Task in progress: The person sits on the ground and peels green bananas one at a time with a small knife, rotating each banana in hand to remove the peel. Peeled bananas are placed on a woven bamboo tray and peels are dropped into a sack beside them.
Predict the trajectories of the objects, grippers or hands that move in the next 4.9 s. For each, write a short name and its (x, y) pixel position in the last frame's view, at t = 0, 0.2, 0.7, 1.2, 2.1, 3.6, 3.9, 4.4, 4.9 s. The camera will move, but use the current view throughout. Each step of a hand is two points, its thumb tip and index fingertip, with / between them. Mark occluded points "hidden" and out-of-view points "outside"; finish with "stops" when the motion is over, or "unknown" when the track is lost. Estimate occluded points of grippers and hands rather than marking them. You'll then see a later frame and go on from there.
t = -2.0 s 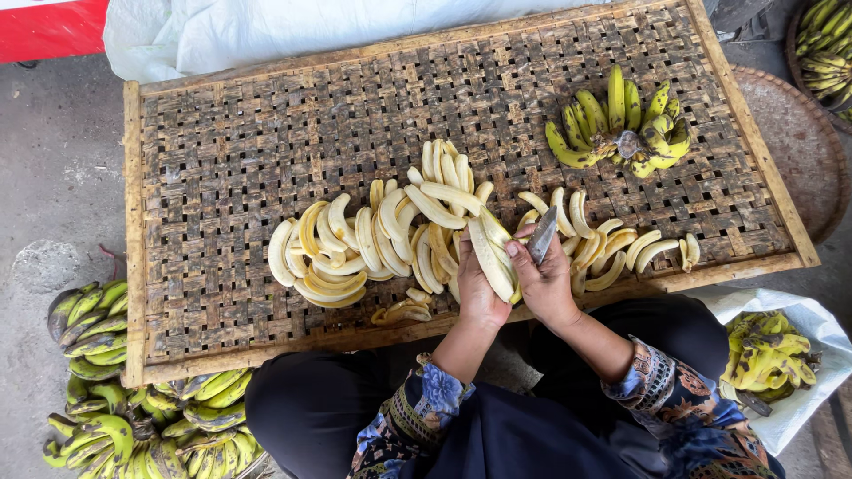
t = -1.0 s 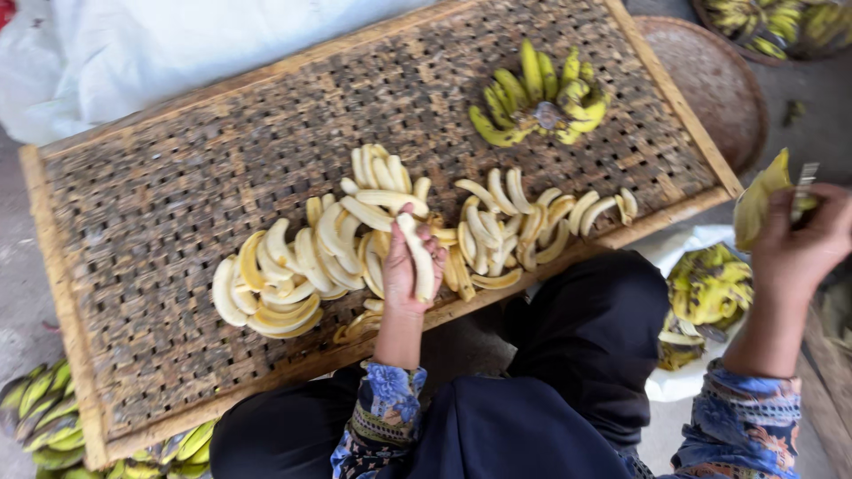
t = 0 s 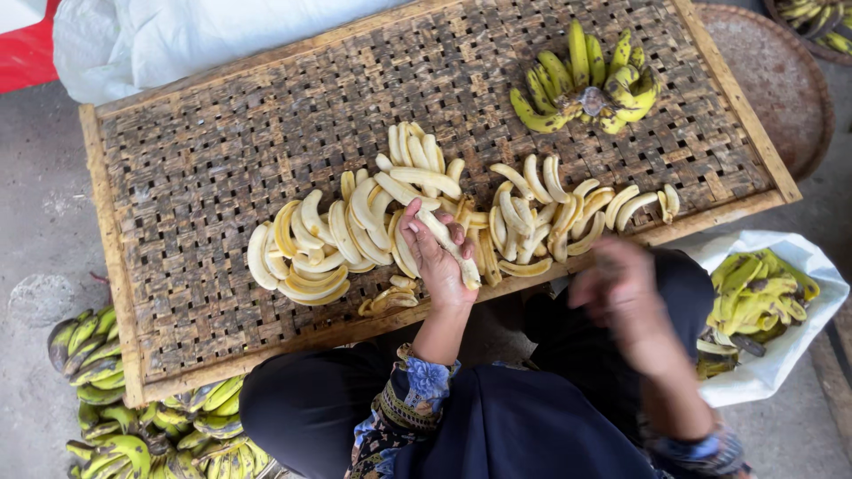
small knife: (542, 286) (479, 303) (477, 303) (466, 284) (497, 238) (508, 214) (496, 209) (476, 219) (516, 214)
banana: (447, 245) (437, 252) (431, 256) (448, 257) (486, 271) (417, 186) stops
banana: (535, 117) (535, 117) (535, 117) (535, 117) (535, 117) (459, 204) (456, 208) (479, 213) (481, 224)
left hand: (412, 224)/(417, 203) (396, 232)/(403, 211) (390, 239)/(397, 217) (414, 232)/(427, 213) (465, 223)/(482, 219) (470, 202)/(463, 175) (470, 210)/(446, 187) (473, 225)/(456, 199) (484, 219)/(474, 200)
right hand: (623, 296)/(605, 251) (491, 317)/(478, 277) (485, 313)/(478, 277) (486, 298)/(482, 264) (495, 249)/(493, 222) (491, 210)/(479, 199) (505, 224)/(497, 188) (486, 232)/(489, 193) (519, 192)/(506, 209)

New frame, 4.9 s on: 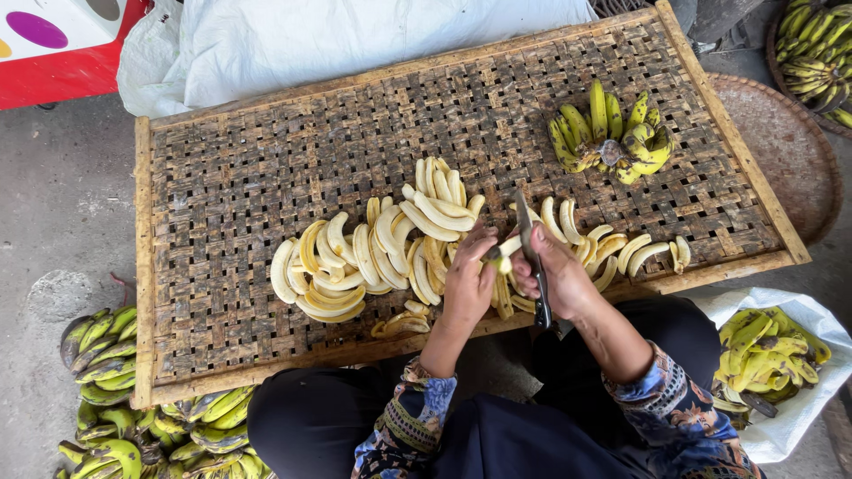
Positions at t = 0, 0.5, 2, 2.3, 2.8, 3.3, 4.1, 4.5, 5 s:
small knife: (531, 250) (570, 227) (676, 201) hidden hidden hidden (486, 331) (477, 297) (510, 281)
banana: (497, 257) (432, 239) (490, 264) (463, 261) (479, 271) (463, 279) (451, 281) (478, 287) (492, 297)
banana peel: (511, 246) (578, 201) (596, 233) outside (764, 346) hidden hidden hidden hidden
left hand: (500, 253)/(492, 233) (423, 237)/(416, 214) (482, 244)/(493, 224) (441, 233)/(463, 218) (457, 246)/(468, 228) (422, 253)/(437, 239) (416, 258)/(425, 245) (450, 252)/(465, 244) (469, 250)/(486, 252)
right hand: (536, 229)/(522, 245) (569, 212)/(559, 212) (643, 215)/(645, 212) outside (805, 324)/outside (511, 340)/(496, 306) (492, 334)/(490, 293) (499, 314)/(498, 280) (504, 292)/(502, 261)

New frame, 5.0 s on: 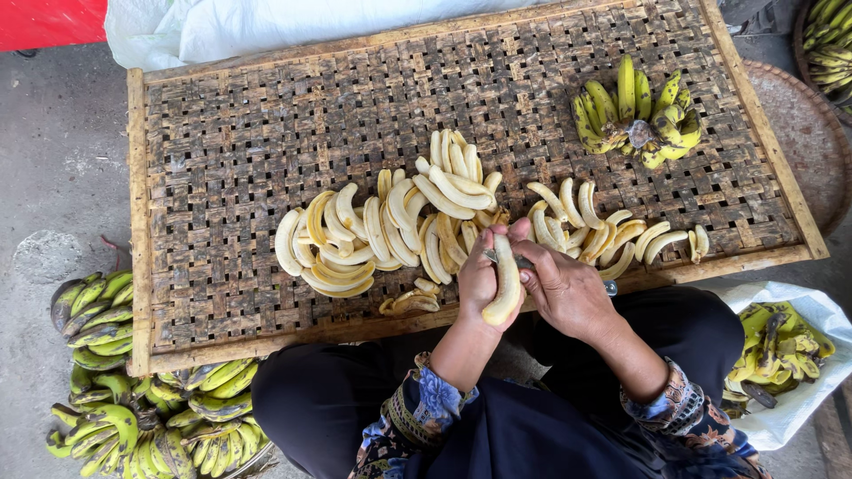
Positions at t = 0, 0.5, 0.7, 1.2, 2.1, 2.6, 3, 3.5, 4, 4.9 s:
small knife: (526, 263) (614, 256) (667, 203) (716, 155) (534, 221) (511, 241) (509, 234) (580, 221) (553, 218) (559, 228)
banana: (506, 279) (495, 264) (472, 253) (451, 210) (455, 219) stops
banana: (670, 121) (670, 121) (670, 121) (682, 120) (485, 215) (519, 229) (525, 233) (502, 229) (479, 229) (512, 254)
banana peel: hidden hidden hidden hidden hidden hidden hidden (540, 204) (575, 212) (522, 250)
left hand: (482, 230)/(500, 232) (477, 233)/(497, 221) (455, 215)/(466, 211) (459, 210)/(449, 193) (499, 229)/(483, 199) (513, 246)/(510, 209) (513, 251)/(512, 215) (506, 239)/(507, 215) (434, 213)/(463, 191) (517, 245)/(503, 219)
right hand: (519, 275)/(519, 243) (527, 250)/(495, 221) (565, 166)/(586, 125) (680, 125)/(702, 111) (537, 239)/(541, 200) (525, 254)/(529, 213) (521, 251)/(536, 218) (598, 186)/(578, 204) (531, 238)/(543, 210) (529, 234)/(534, 230)

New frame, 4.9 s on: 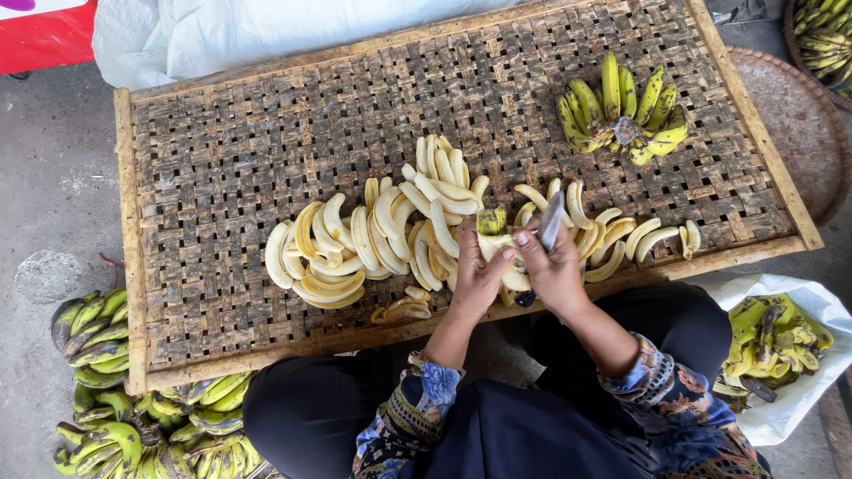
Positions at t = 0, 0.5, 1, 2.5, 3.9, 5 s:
small knife: (549, 229) (665, 281) (766, 326) (487, 314) (514, 264) (616, 133)
banana: (498, 259) (473, 244) (464, 244) (454, 273) (492, 290) (435, 231)
banana peel: (513, 253) (787, 212) (781, 326) hidden hidden hidden
left hand: (507, 248)/(492, 222) (455, 220)/(478, 209) (436, 219)/(449, 202) (421, 246)/(434, 230) (480, 241)/(491, 241) (420, 210)/(407, 196)
right hand: (519, 236)/(524, 232) (849, 205)/(837, 206) (735, 317)/(806, 326) (499, 322)/(500, 289) (512, 275)/(512, 245) (623, 151)/(630, 134)

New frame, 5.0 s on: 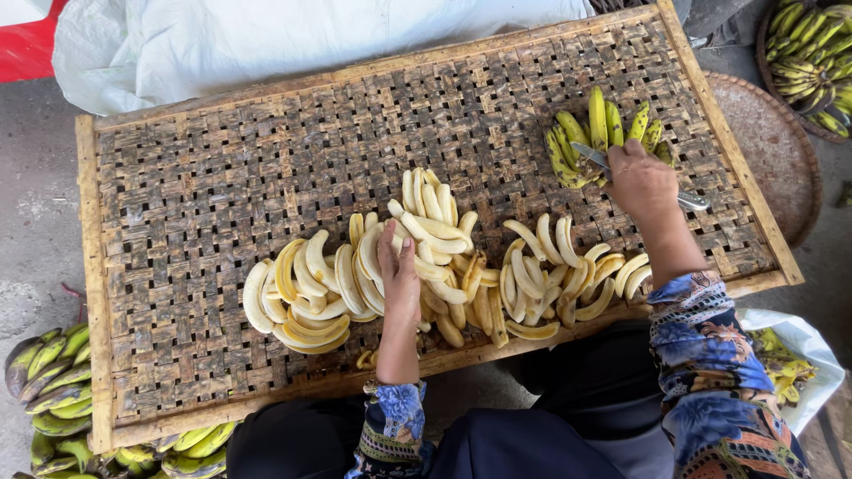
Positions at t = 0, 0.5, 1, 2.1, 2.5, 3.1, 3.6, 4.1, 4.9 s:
small knife: (602, 161) (669, 179) (552, 160) (547, 249) (484, 269) (473, 262) (525, 267) (580, 239) (508, 263)
bunch of green bananas: (606, 141) (617, 170) (630, 173) stops
banana: (556, 156) (562, 148) (568, 141) (508, 298) (479, 283) (480, 283) (466, 294) (410, 271) (466, 302)
banana peel: hidden hidden hidden hidden hidden hidden (490, 264) (605, 222) (481, 276)
left hand: (407, 240)/(393, 224) (409, 242)/(404, 225) (408, 241)/(403, 225) (526, 289)/(510, 252) (485, 275)/(467, 239) (484, 276)/(477, 247) (485, 275)/(471, 263) (372, 269)/(364, 233) (443, 266)/(444, 247)
right hand: (609, 178)/(615, 162) (682, 168)/(675, 165) (541, 156)/(548, 153) (513, 270)/(503, 248) (496, 286)/(488, 242) (485, 277)/(507, 248) (532, 238)/(514, 251) (598, 207)/(569, 216) (486, 267)/(487, 265)

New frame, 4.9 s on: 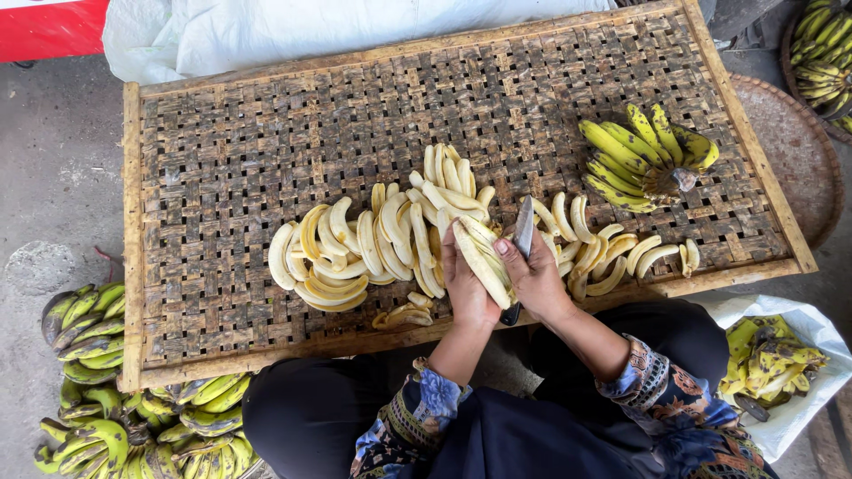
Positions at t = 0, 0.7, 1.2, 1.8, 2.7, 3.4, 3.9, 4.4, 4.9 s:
small knife: (522, 239) (627, 197) outside outside (482, 315) (481, 293) (517, 280) (519, 254) (585, 139)
banana: (481, 265) (496, 260) (456, 254) (464, 268) (456, 266) (483, 278) (498, 291) (496, 288) (440, 256)
banana peel: (495, 250) (568, 225) outside (768, 362) (768, 362) (768, 362) (768, 362) (768, 362) hidden
left hand: (459, 241)/(460, 224) (479, 234)/(491, 210) (440, 223)/(457, 203) (436, 235)/(446, 221) (420, 241)/(432, 226) (453, 241)/(471, 231) (474, 245)/(493, 243) (486, 238)/(511, 229) (420, 224)/(422, 211)
right hand: (500, 243)/(502, 241) (597, 206)/(597, 206) (851, 314)/outside (845, 348)/outside (493, 328)/(493, 297) (501, 308)/(502, 279) (510, 288)/(511, 260) (519, 268)/(512, 239) (567, 158)/(600, 117)

